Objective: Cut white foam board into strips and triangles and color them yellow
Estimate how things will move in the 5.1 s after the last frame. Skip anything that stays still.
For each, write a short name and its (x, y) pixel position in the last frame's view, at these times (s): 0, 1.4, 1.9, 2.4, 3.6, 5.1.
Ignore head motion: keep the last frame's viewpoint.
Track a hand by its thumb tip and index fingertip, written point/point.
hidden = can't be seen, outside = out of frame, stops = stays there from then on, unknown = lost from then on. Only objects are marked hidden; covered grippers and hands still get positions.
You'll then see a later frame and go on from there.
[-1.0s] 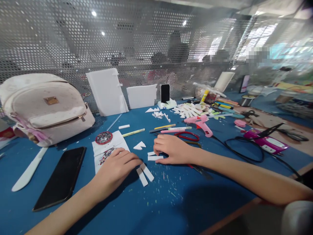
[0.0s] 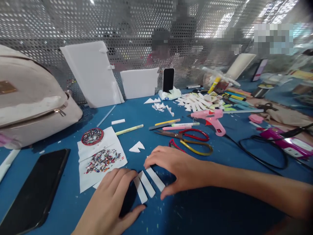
white foam strip: (156, 179) (152, 193) (152, 197) (146, 200) hidden (126, 205)
white foam strip: (151, 171) (151, 171) (151, 171) (151, 171) (161, 188) (159, 183)
left hand: (142, 201)/(139, 179) (142, 186)/(141, 187) (142, 189)/(141, 192) (136, 193)/(137, 193) (141, 179)/(145, 175) (122, 195)/(117, 203)
right hand: (160, 197)/(146, 171) (157, 201)/(149, 178) (154, 200)/(145, 180) (161, 101)/(157, 94) (163, 194)/(147, 161) (163, 201)/(145, 170)

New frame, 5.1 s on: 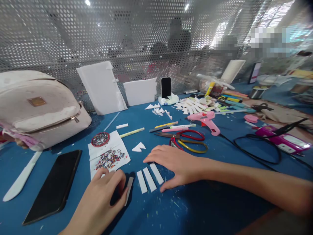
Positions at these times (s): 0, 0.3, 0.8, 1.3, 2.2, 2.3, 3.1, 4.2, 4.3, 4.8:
white foam strip: (129, 191) (130, 192) (138, 184) (143, 183) (138, 183) stops
white foam triangle: hidden hidden hidden hidden hidden hidden (114, 180) (135, 153) (137, 152) (124, 148)
pink hot glue gun: (205, 119) (205, 119) (205, 119) (205, 119) (205, 119) (205, 119) (205, 119) (202, 115) (194, 125) (176, 123)
left hand: (126, 186)/(122, 192) (129, 196)/(126, 184) (139, 194)/(137, 174) (145, 195)/(140, 171) (142, 191)/(140, 173) (144, 194)/(140, 170) (112, 183)/(111, 179) (137, 155)/(135, 155) (137, 155)/(136, 153) (130, 149)/(126, 150)
right hand: (160, 190)/(145, 164) (162, 187)/(146, 164) (159, 186)/(146, 163) (157, 190)/(145, 164) (161, 186)/(147, 161) (161, 187)/(147, 161) (167, 171)/(157, 164) (204, 128)/(214, 136) (198, 137)/(204, 143) (175, 135)/(181, 143)

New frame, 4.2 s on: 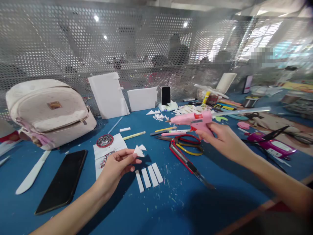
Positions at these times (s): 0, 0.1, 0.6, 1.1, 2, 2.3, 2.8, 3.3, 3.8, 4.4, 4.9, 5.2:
white foam triangle: (138, 151) (140, 150) (128, 146) (137, 149) (133, 149) (136, 150) stops
pink hot glue gun: (196, 120) (189, 128) (174, 126) (167, 144) (171, 139) (168, 144) (166, 146) (166, 147) (166, 148) stops
left hand: (140, 153)/(138, 153) (140, 152)/(139, 152) (134, 147)/(130, 149) (140, 152)/(136, 155) (137, 150)/(133, 154) (139, 152)/(136, 155) (141, 153)/(138, 156) (141, 155)/(137, 157) stops
right hand: (197, 130)/(206, 138) (191, 138)/(198, 144) (173, 136)/(178, 143) (168, 153)/(168, 150) (170, 149)/(168, 148) (168, 153)/(170, 153) (168, 155)/(171, 155) (167, 154)/(168, 153) (167, 155)/(167, 154) (168, 154)/(174, 157) stops

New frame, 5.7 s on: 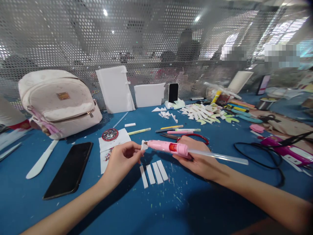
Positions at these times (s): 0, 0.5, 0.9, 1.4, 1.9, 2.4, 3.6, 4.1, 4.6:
white foam triangle: (144, 145) (142, 141) (138, 142) (142, 145) (141, 144) stops
pink hot glue gun: (172, 148) (185, 140) (181, 140) (176, 145) (174, 146) (173, 146) (177, 143) (175, 145) (187, 130)
left hand: (146, 151)/(143, 153) (139, 142)/(139, 148) (127, 147)/(135, 145) (130, 149)/(138, 146) (132, 150)/(138, 146) (134, 152)/(141, 149) (132, 148)/(136, 146) (133, 148)/(138, 147) (133, 145)/(136, 145)
right hand: (174, 153)/(181, 155) (181, 149)/(181, 147) (180, 150)/(178, 151) (175, 154)/(175, 154) (175, 155)/(177, 157) (175, 155)/(178, 158) (177, 153)/(176, 152) (176, 154)/(174, 152) (184, 140)/(185, 143)

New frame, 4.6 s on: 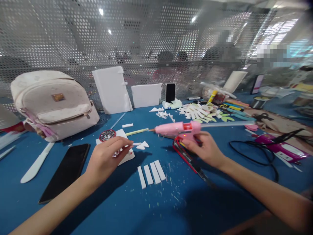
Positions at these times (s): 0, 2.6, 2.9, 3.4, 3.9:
white foam triangle: (136, 144) (143, 154) (143, 153) (118, 183) (131, 192)
pink hot glue gun: (183, 129) (219, 128) stops
red utility knife: (189, 161) (189, 161) (189, 161) (185, 154) (191, 152)
left hand: (130, 145)/(133, 146) (143, 154)/(139, 156) (143, 153)/(138, 156) (119, 186)/(114, 177) (128, 190)/(124, 191)

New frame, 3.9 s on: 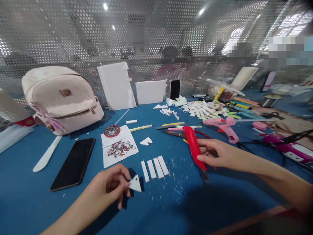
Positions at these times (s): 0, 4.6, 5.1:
red utility knife: (195, 149) (172, 184) (174, 188)
right hand: (194, 159)/(197, 156) (170, 192)/(165, 194) (173, 201)/(167, 199)

